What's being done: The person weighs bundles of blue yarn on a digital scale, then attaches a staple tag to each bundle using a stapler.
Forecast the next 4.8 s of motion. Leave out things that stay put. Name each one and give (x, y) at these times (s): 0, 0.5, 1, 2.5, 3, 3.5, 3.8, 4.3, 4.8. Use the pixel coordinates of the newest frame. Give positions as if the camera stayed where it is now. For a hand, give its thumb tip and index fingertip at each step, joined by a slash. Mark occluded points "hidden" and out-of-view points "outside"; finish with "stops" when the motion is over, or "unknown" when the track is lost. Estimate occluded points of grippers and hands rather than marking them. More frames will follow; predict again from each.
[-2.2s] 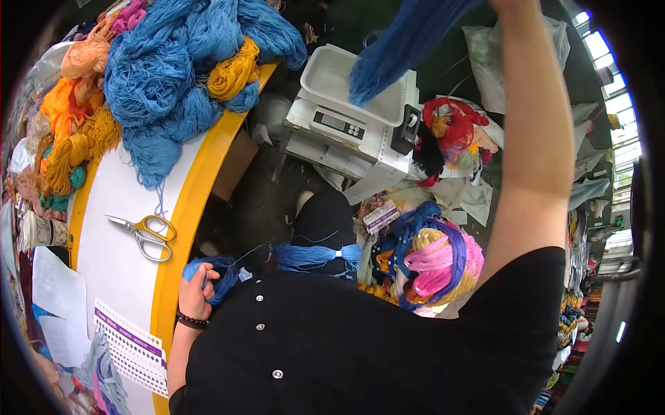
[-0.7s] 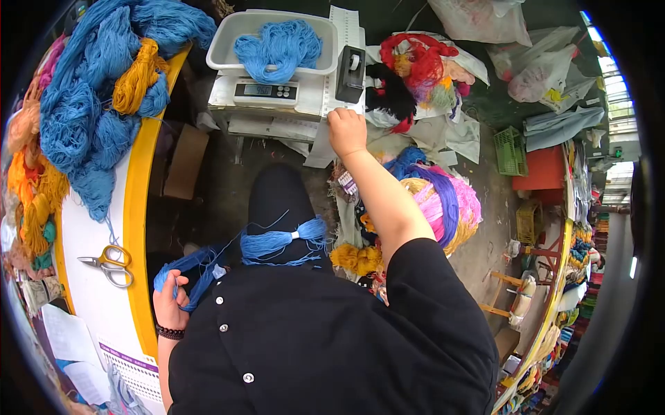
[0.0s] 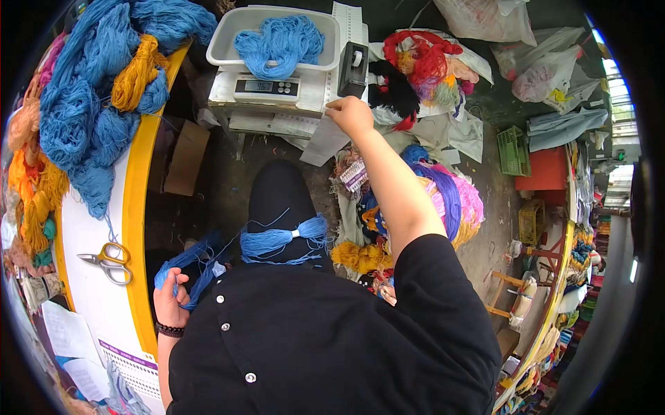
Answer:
blue yarn bundle: (279, 45) (279, 45) (279, 45) (265, 41) (143, 105) (176, 226) (175, 237) (183, 230) (234, 184)
blue yarn bundle: (187, 270) (187, 269) (184, 275) (164, 255) (144, 294) (123, 297) (122, 300) (125, 317) (142, 343)
small white label tag: hidden (329, 108) (300, 111) outside (160, 90) (109, 244) (111, 252) (116, 236) (151, 128)
left hand: (168, 272)/(177, 270) (168, 272)/(176, 271) (157, 271)/(171, 257) (149, 245)/(156, 234) (123, 287)/(125, 272) (129, 288)/(136, 273) (135, 290)/(139, 282) (90, 318)/(89, 308) (70, 374)/(60, 356)
right hand: (330, 112)/(331, 107) (328, 107)/(333, 106) (312, 111)/(307, 109) (243, 34)/(250, 1) unknown

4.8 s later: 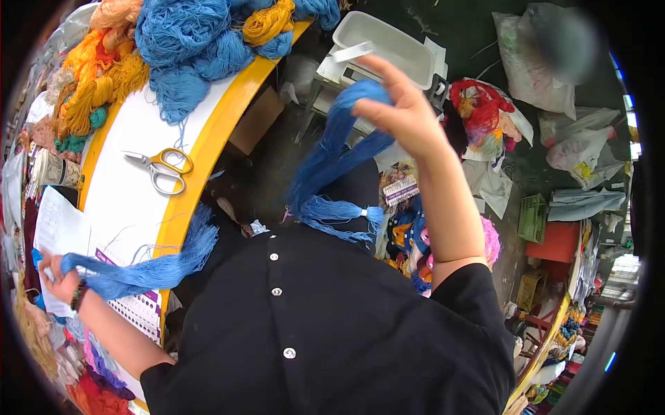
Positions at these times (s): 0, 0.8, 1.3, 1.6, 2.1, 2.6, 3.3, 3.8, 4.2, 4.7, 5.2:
blue yarn bundle: (338, 140) (253, 212) (247, 203) (247, 209) (248, 215) (226, 227) (242, 211) (251, 205) (267, 201) stops
small white label tag: (353, 52) (252, 147) (273, 197) (280, 208) (289, 245) (275, 211) (282, 206) (289, 204) (276, 201) (277, 198) (280, 196)
left hand: (44, 268)/(42, 245) (257, 237)/(258, 236) (255, 219)/(258, 221) (257, 231)/(251, 237) (264, 214)/(265, 225) (264, 219)/(264, 213) (278, 215)/(272, 219) (284, 212)/(282, 203) (283, 199)/(282, 199) (284, 193)/(281, 189) (289, 190)/(287, 187)
right hand: (355, 112)/(355, 67) (283, 227)/(265, 157) (282, 212)/(281, 176) (271, 237)/(249, 198) (303, 232)/(296, 219) (279, 217)/(271, 197) (289, 206)/(285, 200) (295, 206)/(292, 199) (438, 105)/(436, 107) stops

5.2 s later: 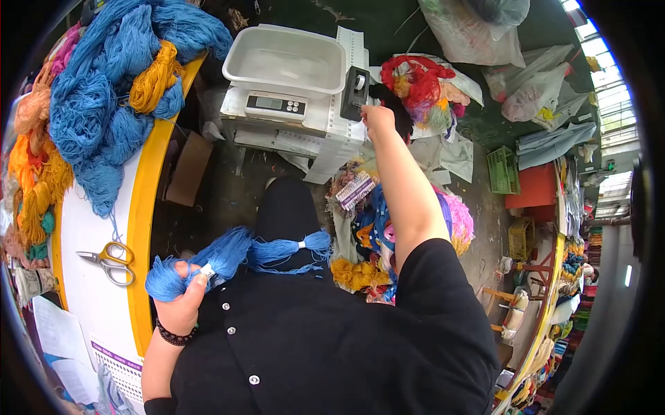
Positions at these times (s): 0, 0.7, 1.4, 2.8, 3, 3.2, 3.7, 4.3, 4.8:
blue yarn bundle: (204, 266) (195, 253) (178, 267) (281, 244) stops
blue yarn bundle: hidden hidden hidden (165, 290) (167, 285) (142, 268) (190, 82) (283, 27) (278, 68)
small white label tag: (207, 271) (201, 250) (203, 257) (305, 240) stops
left hand: (201, 278)/(198, 276) (178, 265)/(180, 266) (171, 286)/(176, 287) (131, 273)/(149, 257) (120, 290)/(156, 249) (125, 294)/(152, 253) (149, 283)/(166, 272) (151, 269)/(161, 259) (79, 147)/(73, 116)
right hand: (360, 106)/(362, 107) (220, 226)/(215, 220) (187, 287)/(164, 272) (323, 236)/(322, 213) (202, 305)/(179, 255) (157, 313)/(150, 294) unknown

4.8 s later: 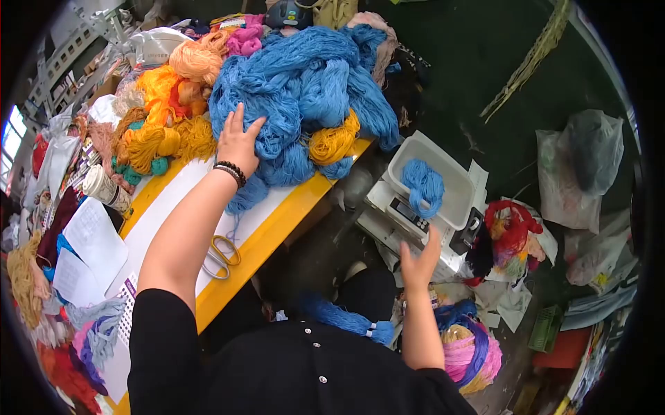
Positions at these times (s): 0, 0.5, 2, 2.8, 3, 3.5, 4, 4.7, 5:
large blue yarn hank: (255, 119) (189, 57) (330, 319) (248, 239) (329, 271) (355, 261) (332, 256) (321, 290) (322, 292)
left hand: (250, 147)/(259, 118) (142, 25)/(152, 16) (304, 343)/(330, 311) (117, 349)/(233, 259) (222, 321)/(245, 288) (294, 275)/(295, 251) (194, 205)/(191, 183) (223, 248)/(200, 213) (223, 250)/(219, 219)
right hand: (406, 245)/(431, 226) (417, 280)/(436, 265) (360, 372)/(372, 324) (287, 290)/(282, 279) (328, 271)/(342, 253) (333, 307)/(328, 278) (433, 280)/(457, 255) (422, 300)/(440, 271) (429, 288)/(424, 280)

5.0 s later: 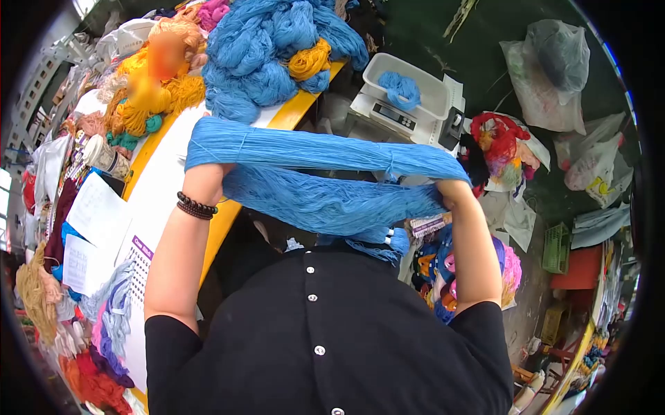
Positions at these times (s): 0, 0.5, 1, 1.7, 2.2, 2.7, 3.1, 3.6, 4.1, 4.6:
large blue yarn hank: (324, 176) (287, 166) (300, 178) (234, 223) (268, 180) (431, 156) (339, 211) (332, 214) (329, 213) (323, 205)
yellow and silver scissors: (215, 172) (215, 172) (215, 172) (203, 170) (425, 185) (465, 238) (451, 255) (420, 258) (419, 236) (360, 217)
left hand: (225, 130)/(220, 114) (277, 121)/(323, 117) (251, 184)/(299, 209) (235, 233)/(258, 223) (247, 189)/(281, 156) (370, 21)/outside (215, 168)/(242, 152) (204, 191)/(231, 175) (206, 193)/(233, 173) (209, 191)/(236, 160)
right hand: (425, 158)/(420, 154) (347, 185)/(339, 176) (289, 177)/(277, 163) (220, 184)/(224, 174) (403, 208)/(411, 194) (443, 244)/(450, 243) (441, 254)/(442, 257) (415, 256)/(407, 271) (407, 246)/(406, 253) (355, 215)/(362, 241)

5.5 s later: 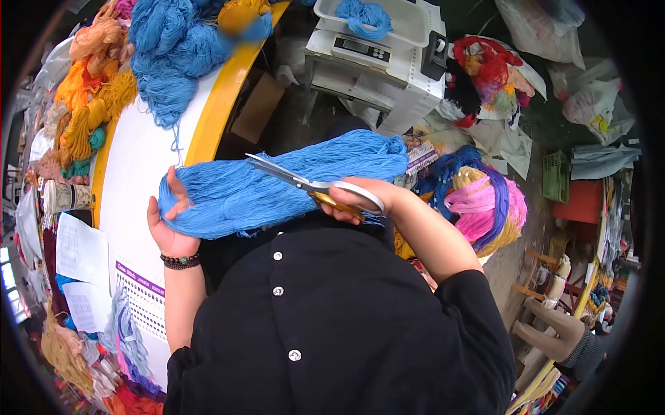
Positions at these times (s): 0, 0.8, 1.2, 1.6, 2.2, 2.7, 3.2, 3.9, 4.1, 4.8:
large blue yarn hank: (281, 185) (276, 187) (278, 182) (275, 187) (272, 184) (184, 186) (233, 144) (243, 172) (235, 176) (241, 187)
yellow and silver scissors: (317, 189) (325, 186) (318, 172) (303, 173) (294, 209) (302, 175) (307, 194) (279, 191) (286, 190) (261, 196)
left hand: (151, 201)/(171, 168) (148, 209)/(168, 170) (154, 204)/(171, 180) (154, 204)/(170, 177) (152, 198)/(167, 171) (97, 198)/(128, 132) (197, 121)/(212, 137) (230, 206)/(241, 208) (219, 204)/(231, 202) (221, 221)/(220, 221)
right hand: (329, 184)/(334, 211) (318, 187)/(342, 207) (324, 171)/(332, 195) (306, 190)/(318, 199) (306, 228)/(322, 227) (315, 235)/(323, 216) (325, 215)/(310, 218) (283, 206)/(290, 214) (286, 211)/(302, 215) (265, 216)/(277, 214)

